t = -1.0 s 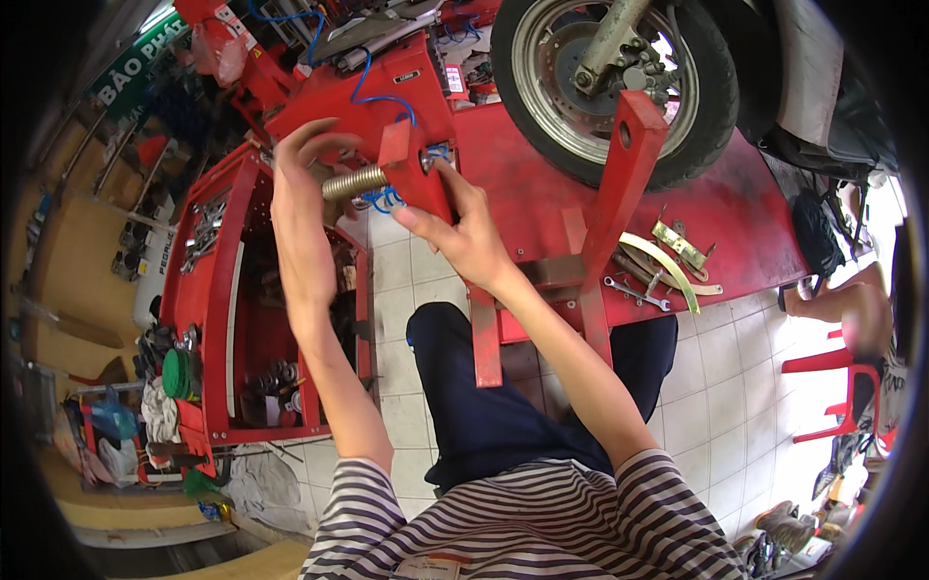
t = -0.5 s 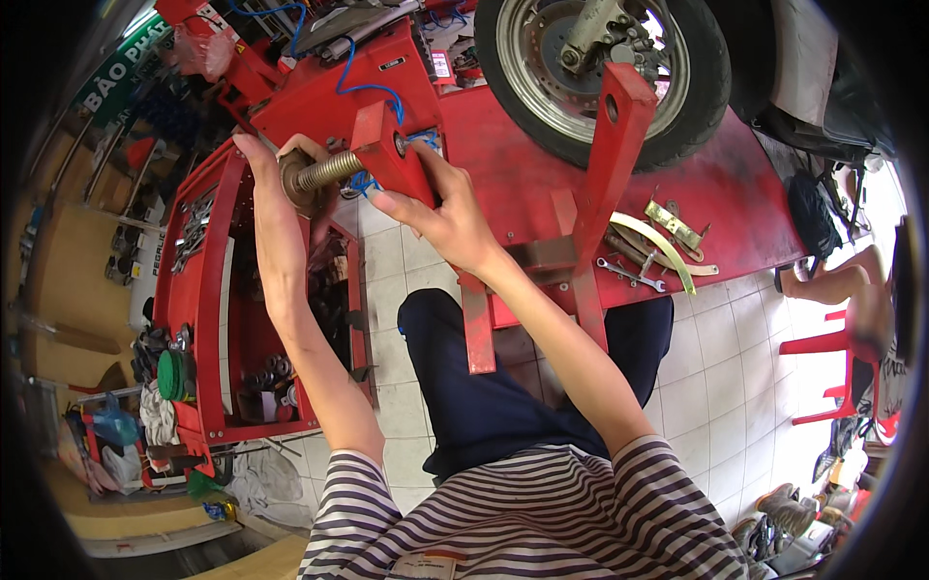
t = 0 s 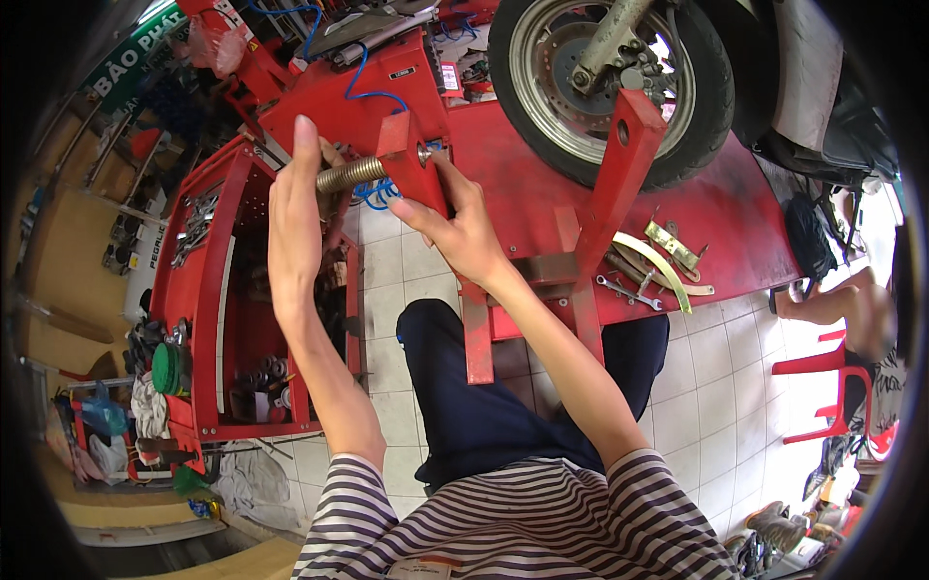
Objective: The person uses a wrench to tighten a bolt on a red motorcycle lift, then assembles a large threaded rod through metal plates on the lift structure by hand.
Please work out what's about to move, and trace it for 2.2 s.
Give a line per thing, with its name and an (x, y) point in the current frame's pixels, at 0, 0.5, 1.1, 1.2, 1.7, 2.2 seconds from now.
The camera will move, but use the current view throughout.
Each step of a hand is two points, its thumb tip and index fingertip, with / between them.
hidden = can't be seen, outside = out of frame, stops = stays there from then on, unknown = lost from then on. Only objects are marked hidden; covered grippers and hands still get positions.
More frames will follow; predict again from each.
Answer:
left hand: (295, 127)/(339, 179) (313, 116)/(339, 189) (275, 169)/(336, 145) (286, 192)/(303, 147) (301, 204)/(310, 162) (250, 162)/(331, 159)

